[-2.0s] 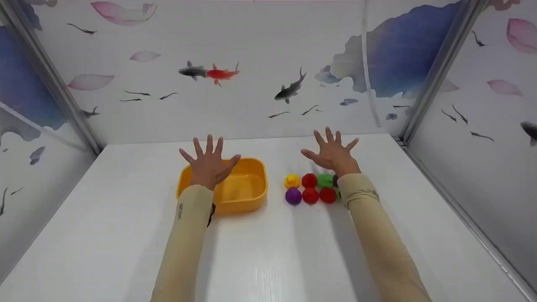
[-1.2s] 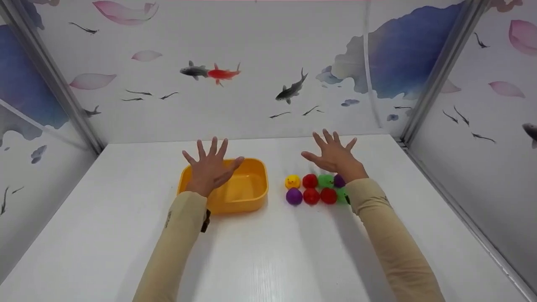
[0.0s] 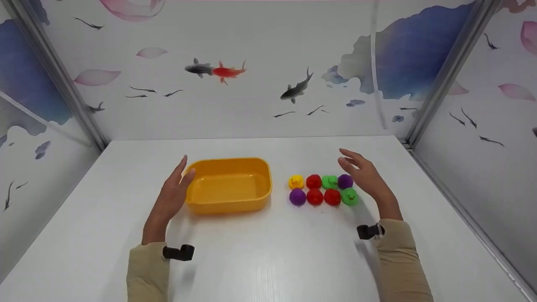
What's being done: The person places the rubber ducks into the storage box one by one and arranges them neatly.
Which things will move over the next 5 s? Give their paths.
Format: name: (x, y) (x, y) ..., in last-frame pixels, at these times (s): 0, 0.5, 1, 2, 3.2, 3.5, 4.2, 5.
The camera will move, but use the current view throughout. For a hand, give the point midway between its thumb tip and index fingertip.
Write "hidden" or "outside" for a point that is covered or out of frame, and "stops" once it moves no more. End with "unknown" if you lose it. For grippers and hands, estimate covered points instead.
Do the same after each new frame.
green rubber duck: (350, 196) (350, 196) (350, 196) (347, 184) (311, 171) (298, 167) (270, 157) (244, 163)
left hand: (196, 163) (185, 176) (188, 183) stops
right hand: (343, 156) (357, 178) (353, 190) (349, 182) (314, 168) (301, 165) (272, 155) (245, 161)

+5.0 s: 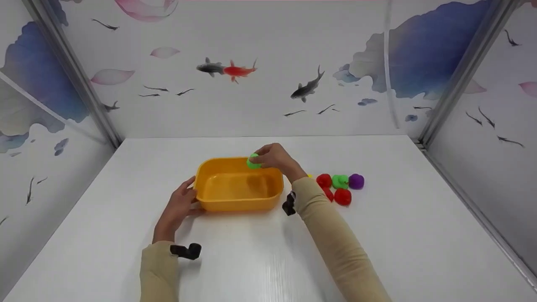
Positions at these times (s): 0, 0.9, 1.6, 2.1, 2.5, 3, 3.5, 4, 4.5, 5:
green rubber duck: (254, 161) (228, 171) (223, 178) stops
right hand: (256, 160) (231, 167) (228, 174) (228, 173) (239, 168) (267, 156) (303, 159) (342, 155) (361, 163) (357, 175)

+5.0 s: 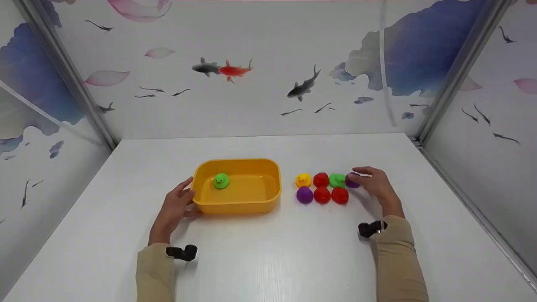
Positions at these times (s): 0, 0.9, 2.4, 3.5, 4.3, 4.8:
purple rubber duck: (352, 180) (353, 177) (319, 161) (275, 160) (243, 165) (236, 176)
right hand: (354, 173) (355, 174) (324, 161) (279, 160) (247, 164) (240, 174)

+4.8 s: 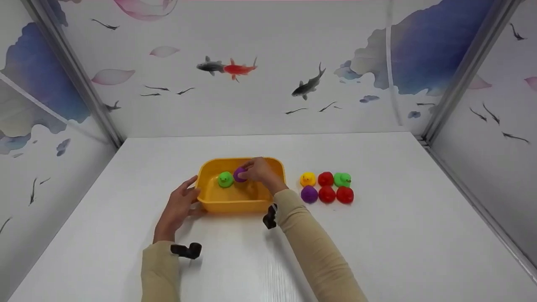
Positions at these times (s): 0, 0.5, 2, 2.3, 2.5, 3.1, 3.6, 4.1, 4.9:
yellow rubber duck: (308, 180) (308, 180) (308, 180) (308, 180) (308, 180) (308, 180) (307, 179) (307, 179) (302, 166)
right hand: (244, 173) (244, 176) (271, 167) (288, 161) (299, 159) (311, 168) (311, 175) (310, 177) (307, 164)

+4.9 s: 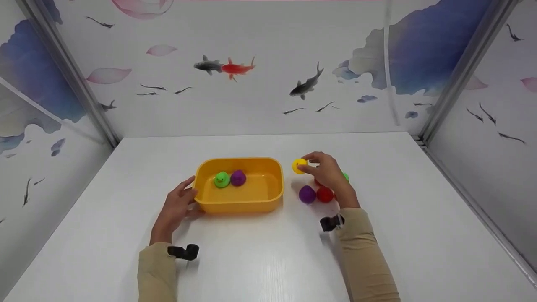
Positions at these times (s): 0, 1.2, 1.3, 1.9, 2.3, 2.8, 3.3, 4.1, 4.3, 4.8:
yellow rubber duck: (300, 166) (259, 167) (257, 167) (253, 172) (253, 176) stops
right hand: (305, 165) (264, 167) (262, 166) (259, 170) (257, 175) (258, 175) (262, 168) (312, 162) (322, 160) (328, 170)

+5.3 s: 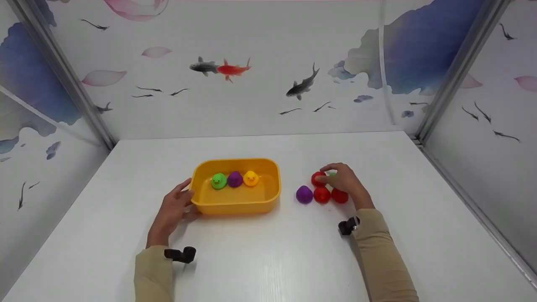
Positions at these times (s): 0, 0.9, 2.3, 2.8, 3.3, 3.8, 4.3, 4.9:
red rubber duck: (319, 179) (312, 166) (266, 170) (265, 175) stops
right hand: (322, 175) (317, 165) (271, 169) (268, 173) (269, 176) (268, 176) (267, 174) (294, 169)

